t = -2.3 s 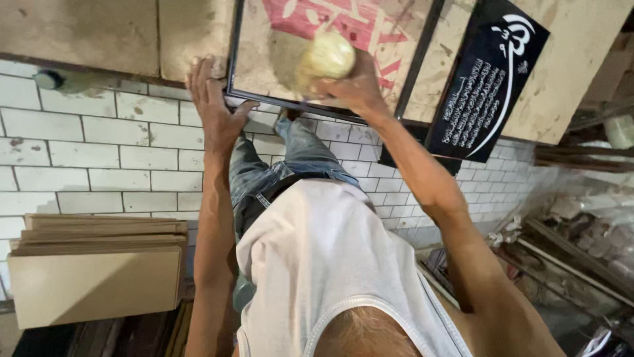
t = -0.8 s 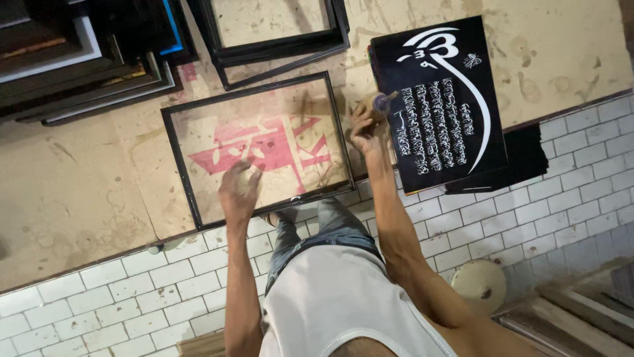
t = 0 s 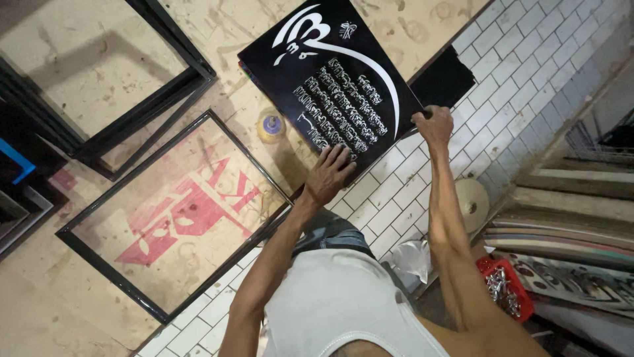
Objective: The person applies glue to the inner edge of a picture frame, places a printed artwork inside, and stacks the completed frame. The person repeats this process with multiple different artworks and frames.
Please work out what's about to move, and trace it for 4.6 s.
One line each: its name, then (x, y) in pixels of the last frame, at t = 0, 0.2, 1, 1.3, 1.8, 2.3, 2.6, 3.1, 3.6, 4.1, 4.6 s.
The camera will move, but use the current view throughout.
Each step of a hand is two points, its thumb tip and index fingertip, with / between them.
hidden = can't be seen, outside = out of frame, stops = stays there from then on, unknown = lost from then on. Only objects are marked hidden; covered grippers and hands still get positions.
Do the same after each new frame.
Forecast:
black rectangular picture frame: (178, 213) (178, 213) (178, 213) (178, 213) (178, 213) (178, 213) (178, 213) (178, 213) (191, 201) stops
black print with white calligraphy: (332, 89) (331, 87) (331, 83) (330, 82) (403, 89) (292, 117) (187, 216) (183, 215) (184, 208) (185, 208) (192, 203)
left hand: (346, 184)/(353, 163) (345, 182)/(356, 164) (351, 179)/(346, 129) (348, 173)/(346, 132) (342, 221)/(337, 203) (218, 246)/(220, 240) (141, 313)/(128, 306) (137, 284)/(111, 275) (131, 268)/(106, 263) (130, 246)/(89, 247) (86, 212)/(43, 208)
right hand: (414, 114)/(425, 108) (414, 112)/(424, 108) (231, 63)/(231, 48) (232, 57)/(235, 44) (402, 41)/(397, 23) (350, 17)/outside (256, 162)/(252, 138) (241, 176)/(238, 144) (238, 168)/(237, 137) (238, 169)/(236, 137) (188, 136)/(193, 99)

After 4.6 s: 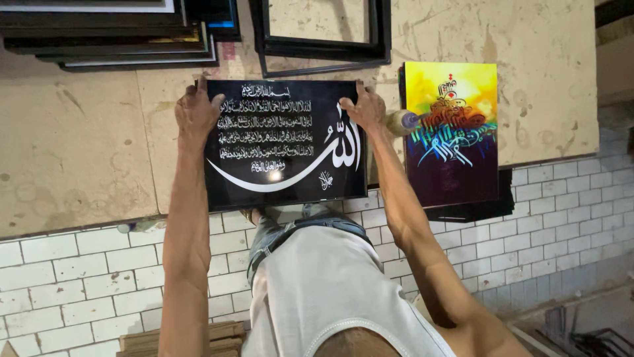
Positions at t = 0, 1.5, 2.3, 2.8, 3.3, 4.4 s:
black rectangular picture frame: (285, 144) (277, 139) (175, 31) hidden hidden hidden
black print with white calligraphy: (285, 144) (276, 143) (153, 46) hidden hidden hidden
left hand: (225, 91)/(202, 66) (207, 188)/(200, 172) outside unknown
right hand: (336, 95)/(357, 73) (355, 149)/(358, 141) (377, 97)/(368, 64) outside unknown

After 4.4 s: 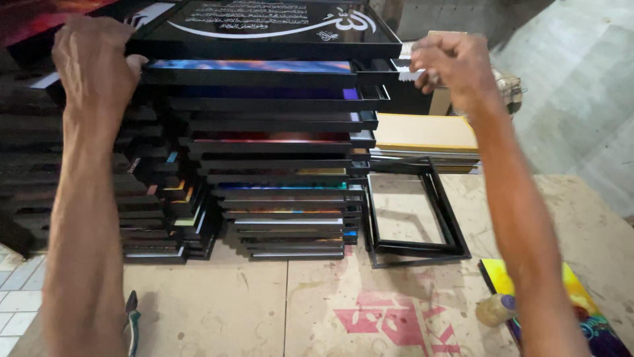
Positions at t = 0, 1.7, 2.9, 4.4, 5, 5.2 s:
glue squeeze bottle with purple nozzle: (495, 309) (507, 327) (627, 299) (368, 352) outside (372, 351)
black rectangular picture frame: (408, 208) (416, 216) (404, 340) (387, 337) stops
left hand: (133, 56)/(126, 39) (390, 264)/(395, 254) outside outside outside outside
right hand: (418, 57)/(413, 55) (528, 328)/(490, 308) (631, 340)/outside outside/(368, 349) outside outside/(367, 348)

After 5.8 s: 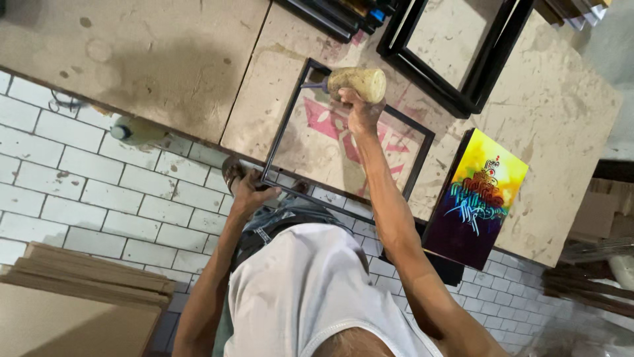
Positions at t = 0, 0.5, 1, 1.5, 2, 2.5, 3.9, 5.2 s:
glue squeeze bottle with purple nozzle: (354, 84) (354, 94) (444, 145) (435, 151) (406, 230) (416, 226) (404, 206) (456, 162)
left hand: (280, 189)/(273, 176) (278, 189)/(273, 178) (272, 190)/(267, 178) (271, 192)/(266, 179) (275, 195)/(268, 182) (276, 198)/(270, 184) (257, 180)/(261, 174) (411, 238)/(414, 224)
right hand: (343, 84)/(352, 78) (338, 95)/(359, 80) (428, 138)/(445, 133) (429, 152)/(445, 138) (396, 230)/(412, 214) (402, 229)/(416, 218) (394, 208)/(395, 202) (488, 174)/(496, 170)

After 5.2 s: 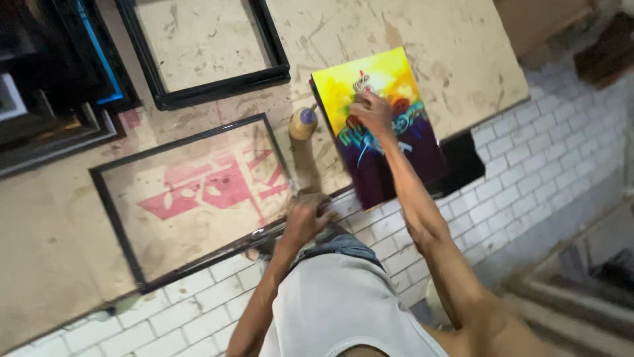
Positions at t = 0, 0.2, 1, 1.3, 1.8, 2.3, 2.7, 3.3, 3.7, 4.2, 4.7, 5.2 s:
black rectangular picture frame: (196, 200) (196, 200) (196, 200) (196, 200) (196, 200) (196, 200) (196, 200) (202, 199) (202, 199) (214, 192) (211, 185) (201, 201)
yellow and purple calligraphy print: (379, 126) (379, 126) (375, 123) (391, 119) (449, 152) (245, 197) (197, 229) (204, 198) (205, 199) (219, 191) (216, 182) (205, 197)
left hand: (334, 213)/(327, 198) (372, 194)/(368, 169) (375, 187)/(368, 151) (370, 181)/(364, 159) (311, 244)/(303, 212) (146, 263)/(151, 253) (125, 297)/(119, 286) (142, 250)/(125, 240) (146, 248)/(127, 239) (165, 277)/(151, 273) (158, 264)/(161, 260) (145, 280)/(137, 261)
right hand: (345, 101)/(352, 89) (309, 87)/(317, 60) (299, 84)/(304, 67) (320, 82)/(316, 59) (497, 178)/(483, 154) (349, 140)/(343, 124) (282, 206)/(290, 185) (283, 182)/(289, 161) (281, 186)/(286, 166) (313, 213)/(317, 207) (312, 206)/(310, 202) (296, 203)/(292, 197)

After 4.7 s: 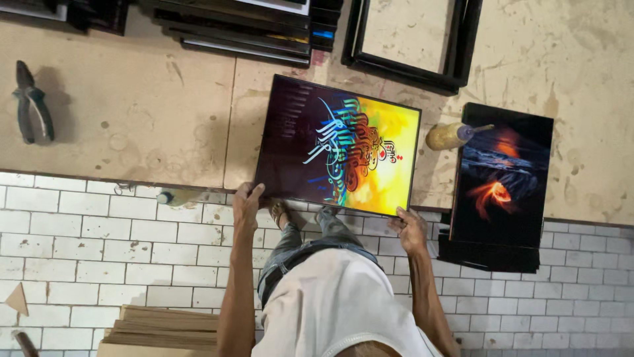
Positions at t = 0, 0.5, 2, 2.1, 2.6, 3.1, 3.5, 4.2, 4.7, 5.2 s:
black rectangular picture frame: (339, 146) (327, 154) hidden hidden hidden hidden hidden hidden hidden hidden
yellow and purple calligraphy print: (339, 146) (327, 153) hidden hidden hidden hidden hidden hidden hidden hidden
left hand: (262, 185)/(262, 183) (248, 192)/(244, 173) unknown
right hand: (401, 210)/(398, 206) (392, 200)/(388, 193) outside unknown

